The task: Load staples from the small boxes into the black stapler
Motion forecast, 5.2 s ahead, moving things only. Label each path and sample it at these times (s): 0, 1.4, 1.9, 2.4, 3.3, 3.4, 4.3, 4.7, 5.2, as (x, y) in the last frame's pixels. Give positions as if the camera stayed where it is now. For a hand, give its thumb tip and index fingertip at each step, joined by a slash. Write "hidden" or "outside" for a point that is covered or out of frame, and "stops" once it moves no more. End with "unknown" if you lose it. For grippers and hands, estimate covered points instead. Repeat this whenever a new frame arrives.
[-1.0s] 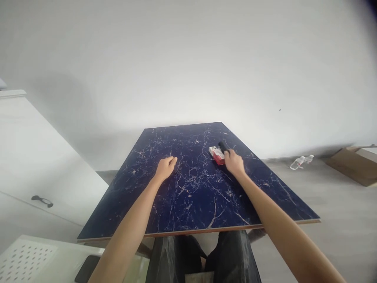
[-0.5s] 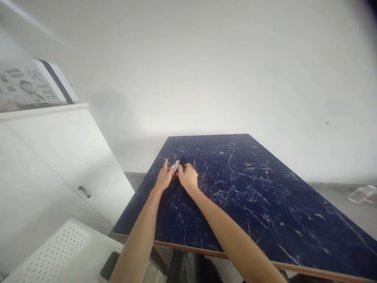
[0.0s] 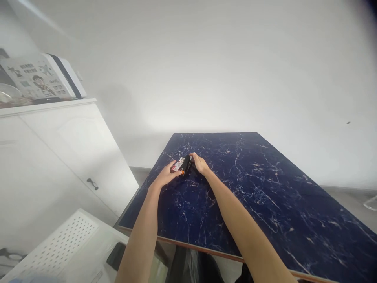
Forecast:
black stapler with orange button: (186, 165) (194, 170) stops
red and white staple box: hidden (172, 165) (182, 161) (186, 161) (191, 166) (193, 167) (193, 164) (189, 158) (175, 167)
left hand: (181, 173)/(176, 161) (169, 161)/(168, 157) (178, 161)/(177, 160) (180, 163)/(181, 158) (188, 166)/(187, 164) (190, 167)/(189, 165) (188, 166)/(189, 162) (182, 160)/(181, 158) (178, 167)/(176, 163)
right hand: (194, 155)/(189, 157) (207, 156)/(205, 155) (214, 165)/(209, 163) (213, 163)/(209, 161) (203, 161)/(202, 161) (202, 162)/(201, 159) (196, 165)/(195, 158) (195, 166)/(198, 156) (203, 169)/(203, 164)

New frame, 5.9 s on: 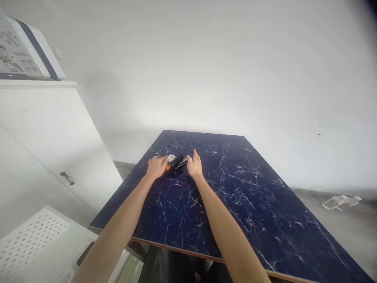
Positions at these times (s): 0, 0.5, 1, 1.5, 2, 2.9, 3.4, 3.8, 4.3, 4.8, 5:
black stapler with orange button: (176, 164) (174, 164) (176, 169) (190, 176) (204, 176) (205, 178) (205, 178) (205, 178) (197, 179) (199, 179) (202, 180)
red and white staple box: hidden hidden hidden hidden hidden hidden hidden (175, 184) (174, 167) (180, 175) (181, 175)
red and white staple box with bordered label: hidden hidden hidden hidden (177, 188) (178, 198) (190, 209) stops
red and white staple box: hidden hidden hidden hidden hidden (173, 189) (188, 197) (205, 204) stops
small white box with dark print: (171, 158) (171, 158) (174, 160) (182, 165) (185, 166) (189, 168) (190, 171) (193, 171) stops
left hand: (167, 159)/(169, 159) (166, 160)/(168, 157) (170, 162)/(172, 159) (182, 165)/(183, 159) (185, 168)/(183, 162) (185, 168)/(187, 160) (189, 177)/(193, 168) (172, 189)/(178, 175) (175, 172)/(178, 165) (181, 180)/(181, 175) (185, 177)/(185, 172)
right hand: (189, 156)/(194, 150) (183, 165)/(184, 153) (183, 172)/(180, 165) (199, 180)/(199, 179) (209, 185)/(211, 179) (178, 211)/(171, 189) (189, 193)/(185, 186) (209, 179)/(210, 167) (204, 182)/(199, 167) (207, 185)/(207, 181) (207, 185)/(207, 182)

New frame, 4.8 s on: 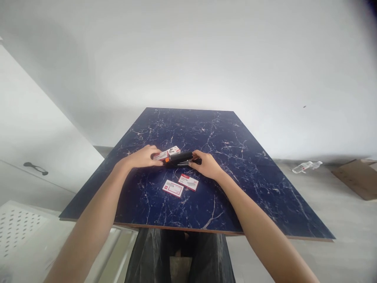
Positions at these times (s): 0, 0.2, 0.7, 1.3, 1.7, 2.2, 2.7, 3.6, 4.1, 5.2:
red and white staple box: (161, 156) (163, 156) (161, 158) (182, 150) (181, 155) (176, 151) (173, 154) (169, 147) (174, 149) (169, 145)
strip of metal staples: hidden hidden hidden hidden hidden hidden hidden (203, 156) hidden (209, 147)
left hand: (163, 161)/(164, 156) (167, 158)/(168, 152) (159, 164)/(161, 157) (177, 156)/(182, 142) (178, 156)/(182, 149) (170, 146)/(174, 142) (168, 145)/(172, 146) (162, 141)/(163, 140) (166, 143)/(167, 142) (165, 143)/(167, 141)
right hand: (191, 164)/(191, 160) (191, 164)/(192, 161) (206, 153)/(205, 148) (192, 155)/(192, 142) (193, 154)/(197, 149) (192, 156)/(188, 154) (183, 167)/(180, 164) (201, 149)/(203, 155) (191, 153)/(192, 160) (206, 147)/(208, 146)

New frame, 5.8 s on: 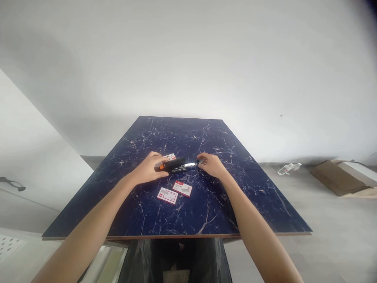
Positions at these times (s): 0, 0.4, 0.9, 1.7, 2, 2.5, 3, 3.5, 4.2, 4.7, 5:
black stapler with orange button: (173, 165) (172, 164) (172, 164) (173, 164) (173, 164) (174, 164) (183, 165) stops
red and white staple box with bordered label: (167, 196) (167, 196) (167, 196) (167, 196) (167, 196) (167, 196) (167, 196) (171, 195) (172, 191) (175, 169) (175, 169)
red and white staple box: (183, 188) (183, 188) (183, 188) (183, 188) (183, 188) (183, 188) (183, 188) (183, 188) (173, 199) (175, 176) (176, 177)
left hand: (168, 173)/(169, 160) (166, 169)/(168, 158) (167, 169)/(170, 157) (167, 169)/(170, 157) (167, 169)/(170, 157) (169, 172)/(171, 158) (176, 187)/(173, 171) (172, 199)/(171, 186) (176, 204)/(172, 192) (180, 180)/(182, 164) (153, 151)/(152, 149)
right hand: (202, 165)/(197, 159) (197, 161)/(195, 158) (201, 161)/(200, 161) (189, 166)/(187, 166) (189, 166)/(189, 165) (187, 158)/(189, 166) (194, 157)/(196, 161) (190, 181)/(194, 183) (190, 181)/(193, 181) (192, 166)/(188, 164) (195, 152)/(191, 153)

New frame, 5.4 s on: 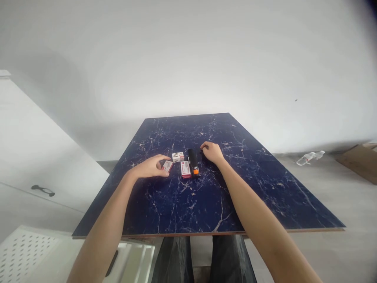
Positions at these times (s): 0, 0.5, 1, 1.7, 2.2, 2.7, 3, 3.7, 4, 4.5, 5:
red and white staple box: (167, 167) (186, 168) (187, 170) (187, 170) (185, 174) (184, 172) (186, 171) (187, 170) (183, 168) (186, 170) (186, 172)
left hand: (169, 174)/(171, 161) (189, 179)/(188, 161) (185, 166)/(185, 153) (176, 163)/(179, 158) (185, 186)/(186, 157) (188, 184)/(186, 167) (186, 179)/(192, 169) (188, 181)/(187, 156) (188, 180)/(184, 166) (189, 181)/(188, 168) (190, 181)/(190, 166)
right hand: (206, 150)/(201, 150) (205, 151)/(200, 151) (204, 152)/(199, 152) (203, 154)/(199, 154) (201, 155)/(197, 154) (201, 156)/(196, 154) (200, 156)/(196, 155) (200, 156)/(197, 156) stops

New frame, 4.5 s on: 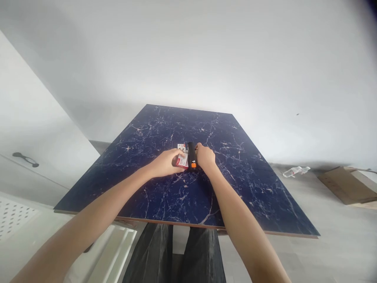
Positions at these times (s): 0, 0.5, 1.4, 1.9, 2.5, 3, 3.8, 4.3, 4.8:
black stapler with orange button: (193, 156) (192, 159) (193, 156) (193, 158) (193, 156) (193, 158) (214, 152) (252, 142) (252, 140)
red and white staple box: (182, 161) (182, 163) (183, 158) (183, 160) (183, 161) (183, 163) (195, 159) (234, 148) (235, 146)
small white box with dark print: (182, 147) (182, 147) (182, 147) (184, 147) (184, 149) (184, 151) (197, 148) (234, 140) (235, 137)
left hand: (184, 172)/(185, 159) (185, 173)/(187, 157) (183, 158)/(184, 150) (179, 150)/(183, 150) (182, 172)/(183, 145) (182, 171)/(181, 146) (193, 167)/(193, 145) (235, 155)/(233, 137) (236, 153)/(233, 137)
right hand: (198, 152)/(197, 151) (198, 153)/(196, 152) (197, 152)/(196, 151) (197, 152)/(195, 151) (196, 152)/(195, 151) (197, 154)/(195, 151) (205, 165)/(207, 149) (246, 150)/(247, 143) (248, 148)/(248, 141)

